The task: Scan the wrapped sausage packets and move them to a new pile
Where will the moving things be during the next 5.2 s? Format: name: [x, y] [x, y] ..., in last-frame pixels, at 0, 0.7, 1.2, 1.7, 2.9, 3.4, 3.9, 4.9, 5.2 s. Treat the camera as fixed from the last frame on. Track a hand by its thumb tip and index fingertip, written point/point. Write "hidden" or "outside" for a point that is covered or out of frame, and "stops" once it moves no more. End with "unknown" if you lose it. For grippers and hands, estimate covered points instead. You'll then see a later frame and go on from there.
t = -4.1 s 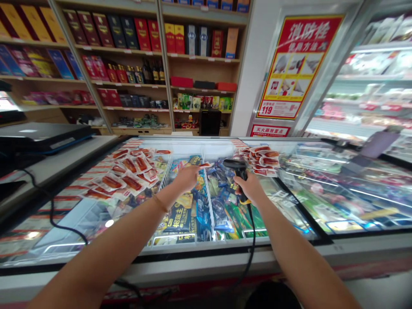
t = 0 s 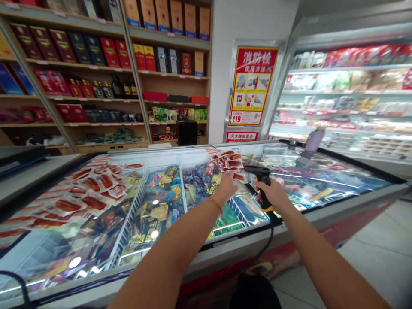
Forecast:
black corded barcode scanner: [261, 177] [182, 174] [178, 183] [185, 180] [178, 186] [176, 187] [176, 186] [253, 177] [219, 175]
wrapped sausage packet: hidden hidden hidden [159, 168] [166, 174] [166, 172] [166, 172] [235, 175] [235, 175]
left hand: [237, 186]/[237, 172] [115, 182]/[116, 170] [106, 185]/[122, 179] [157, 177]/[156, 166] [158, 182]/[159, 172] [159, 182]/[159, 171] [160, 181]/[159, 172] [217, 174]/[220, 164] [168, 180]/[166, 170]
right hand: [253, 182]/[257, 181] [175, 182]/[180, 181] [171, 191]/[177, 189] [178, 186]/[183, 185] [172, 195]/[177, 194] [171, 197]/[176, 195] [171, 197]/[176, 195] [247, 183]/[250, 184] [214, 182]/[217, 181]

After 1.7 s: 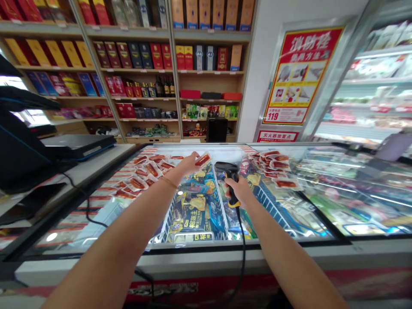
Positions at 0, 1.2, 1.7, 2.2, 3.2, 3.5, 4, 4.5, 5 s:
black corded barcode scanner: [230, 174] [224, 179] [222, 180] [222, 179] [310, 181] [267, 174] [240, 175] stops
wrapped sausage packet: [202, 160] [207, 166] [207, 165] [208, 165] [281, 177] stops
wrapped sausage packet: hidden [176, 169] [176, 169] [176, 169] [176, 169] [176, 169] [191, 167] [215, 176] [218, 178]
left hand: [201, 168]/[199, 158] [200, 173]/[200, 165] [201, 173]/[200, 163] [202, 173]/[201, 164] [259, 172]/[263, 163] [208, 172]/[206, 163] [188, 170]/[190, 170] [205, 173]/[200, 170] [205, 178]/[205, 176]
right hand: [224, 180]/[227, 179] [218, 188]/[222, 187] [217, 189]/[221, 188] [218, 189]/[221, 188] [300, 187]/[305, 188] [260, 181]/[264, 180] [234, 181]/[236, 180] stops

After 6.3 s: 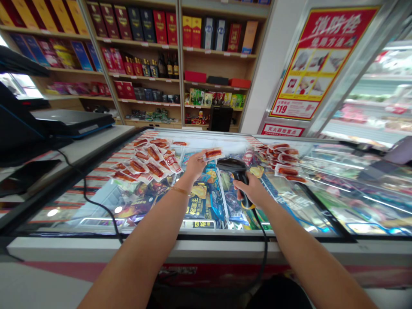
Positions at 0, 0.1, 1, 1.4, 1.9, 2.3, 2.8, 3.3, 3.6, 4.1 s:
black corded barcode scanner: [237, 171] [236, 171] [320, 175] [328, 176] [263, 161] [236, 164] [244, 163] [240, 166] [238, 167] [231, 169]
wrapped sausage packet: [213, 154] [213, 154] [269, 166] [295, 171] stops
wrapped sausage packet: [171, 160] [171, 160] [171, 160] [171, 160] [171, 160] [172, 155] [209, 162] [208, 165] [212, 165] [208, 154]
right hand: [232, 182]/[236, 180] [232, 182]/[235, 180] [309, 180]/[313, 181] [317, 181]/[321, 182] [256, 168]/[259, 167] [230, 171]/[233, 169] [237, 170]/[240, 168] [233, 172]/[237, 171] [232, 173]/[236, 173] [226, 180]/[230, 178]

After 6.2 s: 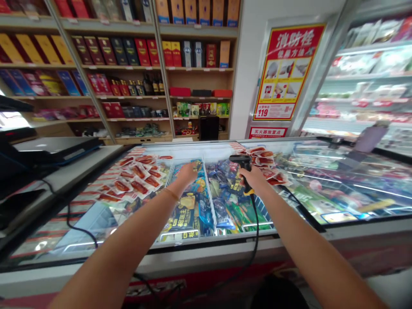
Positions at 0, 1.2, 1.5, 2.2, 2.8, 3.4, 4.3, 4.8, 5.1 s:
black corded barcode scanner: hidden [217, 173] [221, 171] [210, 177] [207, 180] [220, 173] [267, 171] [215, 171] [221, 174]
wrapped sausage packet: hidden [173, 165] [197, 175] [193, 168] [192, 166] [200, 169] [241, 171] [264, 172] [264, 172]
left hand: [197, 173]/[198, 167] [177, 159]/[172, 153] [197, 170]/[193, 171] [185, 169]/[185, 171] [184, 168]/[185, 169] [195, 169]/[195, 173] [227, 166]/[227, 162] unknown

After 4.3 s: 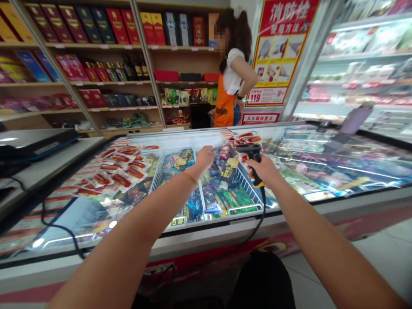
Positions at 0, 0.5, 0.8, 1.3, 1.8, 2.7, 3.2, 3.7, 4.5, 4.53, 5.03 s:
black corded barcode scanner: [252, 155] [200, 158] [206, 161] [208, 161] [202, 164] [194, 166] [194, 166] [216, 160] [266, 157] [262, 157] [200, 155]
wrapped sausage packet: [227, 157] [250, 157] [250, 157] [250, 157] [250, 157] [250, 157] [250, 157] [250, 157] hidden hidden hidden
wrapped sausage packet: hidden hidden [158, 172] [190, 169] [190, 172] [173, 155] [172, 154] [191, 153] [250, 155] stops
wrapped sausage packet: hidden hidden hidden [128, 185] [128, 185] [128, 185] [128, 185] [128, 185] [128, 185] [128, 185] [153, 176]
right hand: [244, 162]/[249, 162] [195, 165]/[198, 164] [201, 168]/[204, 167] [202, 167]/[205, 166] [197, 172]/[202, 170] [192, 178]/[196, 176] [192, 179]/[196, 177] [212, 169]/[215, 168] [257, 164]/[262, 165] [254, 164]/[258, 164] [196, 163]/[200, 162]

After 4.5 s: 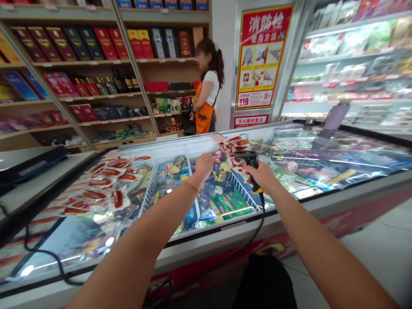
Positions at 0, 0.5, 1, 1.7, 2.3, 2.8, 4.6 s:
black corded barcode scanner: [249, 160] [189, 163] [192, 168] [187, 172] [186, 172] [185, 173] [173, 179]
wrapped sausage packet: [118, 199] [144, 187] [167, 177] [169, 184] [171, 179] [163, 177] [160, 170]
left hand: [209, 160]/[210, 156] [136, 198]/[131, 195] [167, 176]/[168, 174] [161, 182]/[157, 178] [161, 187]/[161, 178] [162, 184]/[163, 176] [158, 180]/[156, 166]
right hand: [242, 168]/[246, 168] [185, 172]/[189, 170] [187, 174]/[191, 174] [182, 180]/[186, 178] [181, 181]/[185, 179] [180, 181]/[184, 179] [171, 192]/[175, 189]

